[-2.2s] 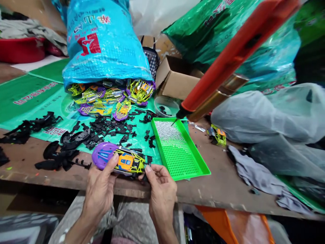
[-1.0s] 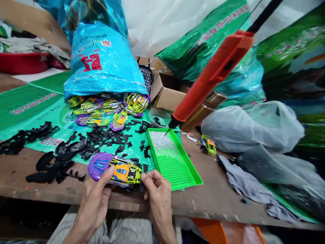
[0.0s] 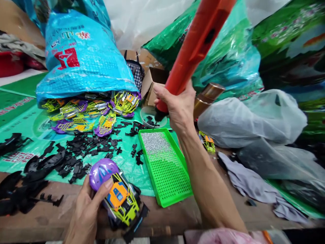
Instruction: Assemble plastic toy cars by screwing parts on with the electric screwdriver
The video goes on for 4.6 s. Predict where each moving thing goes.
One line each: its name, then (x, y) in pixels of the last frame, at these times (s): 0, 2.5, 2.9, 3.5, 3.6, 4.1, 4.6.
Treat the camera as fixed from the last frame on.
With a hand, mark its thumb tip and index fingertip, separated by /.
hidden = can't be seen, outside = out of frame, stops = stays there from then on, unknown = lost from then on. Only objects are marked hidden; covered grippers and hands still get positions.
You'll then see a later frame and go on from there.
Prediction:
purple, orange and lime toy car: (117, 195) (128, 186) (128, 181) (129, 181) (129, 181) (128, 179) (124, 183)
red electric screwdriver: (192, 51) (225, 152) (216, 164) (196, 191) (196, 194) (217, 217) (269, 138)
left hand: (114, 180)/(107, 171) (116, 168)/(108, 156) (115, 164)/(112, 152) (115, 164)/(112, 152) (116, 164)/(112, 152) (115, 163)/(111, 152) (115, 163)/(109, 152)
right hand: (155, 83)/(170, 77) (219, 139)/(225, 120) unknown

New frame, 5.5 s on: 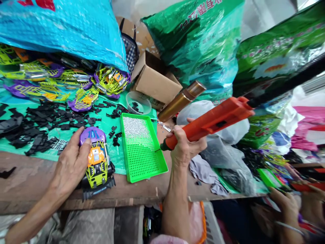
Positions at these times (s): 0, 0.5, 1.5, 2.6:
purple, orange and lime toy car: (96, 161) (101, 156) stops
red electric screwdriver: (206, 125) (199, 136) (142, 161) hidden
left hand: (88, 139)/(82, 128) (89, 139)/(86, 128) (90, 139)/(89, 128) (91, 140)/(91, 128)
right hand: (176, 125)/(188, 122) (187, 123)/(205, 104) (123, 154)/(133, 117) (67, 184)/(91, 171)

